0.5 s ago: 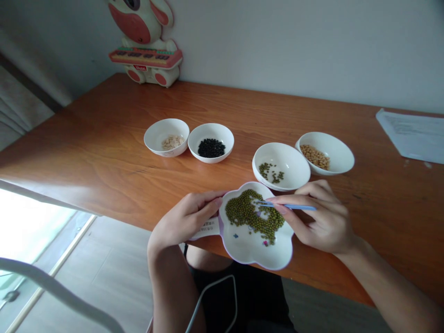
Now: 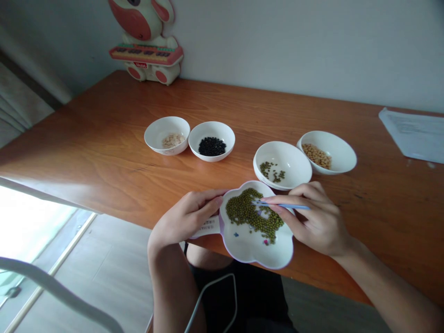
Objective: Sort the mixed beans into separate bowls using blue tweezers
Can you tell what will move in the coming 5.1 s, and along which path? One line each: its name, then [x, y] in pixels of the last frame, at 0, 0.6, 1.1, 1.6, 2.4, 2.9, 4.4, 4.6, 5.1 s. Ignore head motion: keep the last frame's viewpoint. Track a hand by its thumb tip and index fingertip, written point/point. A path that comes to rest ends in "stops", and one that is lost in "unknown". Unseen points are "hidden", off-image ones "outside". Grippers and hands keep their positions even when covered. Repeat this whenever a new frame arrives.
blue tweezers: [283, 205] [344, 193] [284, 204] [274, 204] [339, 179] [275, 200] [272, 202] stops
right hand: [273, 204]/[268, 200] [318, 189]/[317, 177] [275, 203]/[268, 198] [267, 204]/[260, 199] [320, 182]/[314, 168] [267, 200]/[260, 197] [267, 203]/[257, 200] [264, 203]/[255, 199] [265, 200]/[256, 198]

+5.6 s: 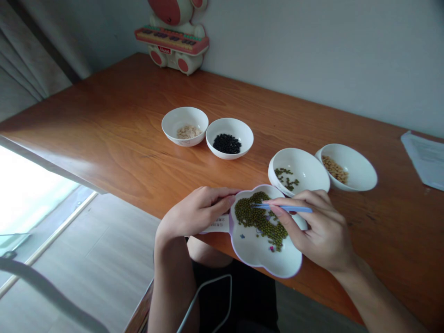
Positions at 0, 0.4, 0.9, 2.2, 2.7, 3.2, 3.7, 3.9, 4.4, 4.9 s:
blue tweezers: [283, 207] [283, 207] [283, 208] [288, 206] [287, 208] [294, 206] [288, 207] [286, 207] [355, 193] [296, 210]
right hand: [275, 207]/[271, 204] [276, 206]/[270, 204] [277, 207]/[271, 204] [280, 206]/[278, 204] [279, 207]/[276, 204] [285, 205]/[281, 201] [280, 206]/[274, 203] [279, 206]/[275, 203] [330, 193]/[327, 179] [286, 208]/[282, 205]

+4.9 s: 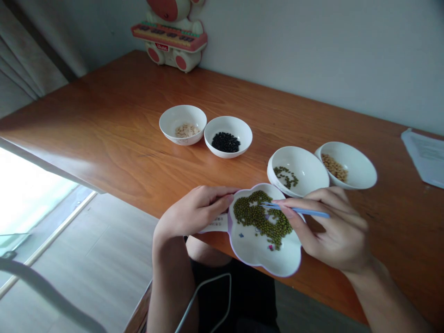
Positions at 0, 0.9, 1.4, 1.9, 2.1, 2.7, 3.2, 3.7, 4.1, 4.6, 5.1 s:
blue tweezers: [296, 209] [313, 205] [294, 213] [279, 213] [278, 212] [280, 211] [354, 197] [288, 207] [279, 206] [284, 206] [360, 193]
right hand: [285, 207]/[281, 204] [299, 200]/[295, 196] [283, 209]/[279, 204] [272, 210]/[263, 205] [272, 210]/[263, 206] [275, 210]/[267, 205] [324, 195]/[330, 179] [278, 206]/[272, 200] [271, 207]/[267, 201] [278, 205]/[272, 200] [330, 190]/[330, 175]

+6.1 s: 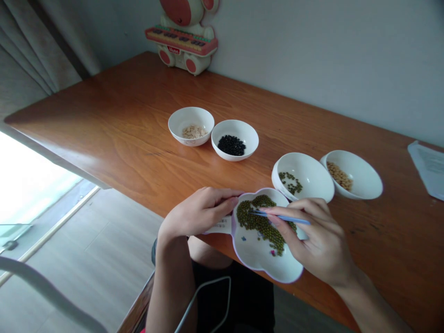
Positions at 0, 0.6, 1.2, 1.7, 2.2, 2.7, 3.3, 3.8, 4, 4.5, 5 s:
blue tweezers: [280, 217] [347, 207] [286, 224] [280, 221] stops
right hand: [272, 215]/[267, 210] [321, 205]/[322, 192] [277, 219]/[268, 216] [274, 218]/[267, 216] [273, 218]/[266, 216] [275, 217]/[270, 214] [274, 218]/[269, 213] [273, 218]/[268, 213] [274, 217]/[269, 213] [273, 218]/[265, 212] [274, 220]/[264, 212]

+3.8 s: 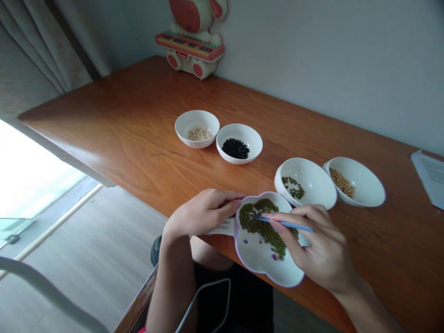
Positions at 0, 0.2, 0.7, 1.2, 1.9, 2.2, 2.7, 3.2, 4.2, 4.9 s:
blue tweezers: [283, 223] [285, 223] [284, 224] [283, 224] [286, 225] [285, 225] [286, 223] [362, 217] [347, 265] [352, 269]
flower-shaped dish with handle: [272, 239] [272, 239] [271, 239] [269, 240] [270, 240] [270, 240] [272, 238] [273, 239] [271, 234] [267, 248]
left hand: [247, 204]/[257, 203] [247, 204]/[257, 203] [245, 204]/[254, 204] [244, 204]/[255, 203] [244, 204]/[255, 202] [243, 203]/[255, 201] [245, 204]/[257, 202] [246, 203]/[256, 203] [231, 230]/[221, 218] [221, 220]/[205, 221]
right hand: [276, 221]/[271, 216] [277, 221]/[272, 216] [276, 222]/[268, 215] [276, 224]/[267, 215] [277, 223]/[268, 216] [277, 223]/[269, 216] [278, 221]/[272, 216] [333, 210]/[342, 198] [336, 264]/[332, 252] [349, 268]/[335, 255]

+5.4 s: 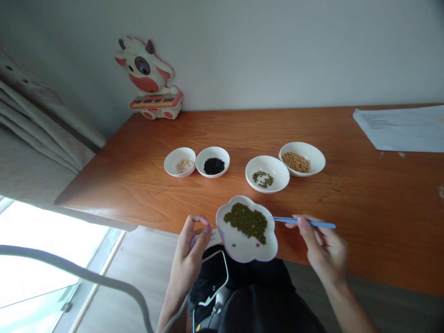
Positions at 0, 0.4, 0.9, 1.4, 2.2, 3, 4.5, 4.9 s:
blue tweezers: [303, 222] [310, 220] [296, 218] [312, 212] [302, 210] [291, 212] [295, 209] [302, 193]
left hand: [210, 224]/[207, 229] [215, 219]/[214, 221] [218, 217]/[218, 216] [218, 212]/[217, 217] stops
right hand: [298, 222]/[293, 216] [303, 221]/[297, 214] [289, 220]/[287, 211] [305, 212]/[304, 210] [294, 217]/[288, 211] [287, 216]/[277, 215] [290, 212]/[280, 209] [294, 198]/[287, 190]

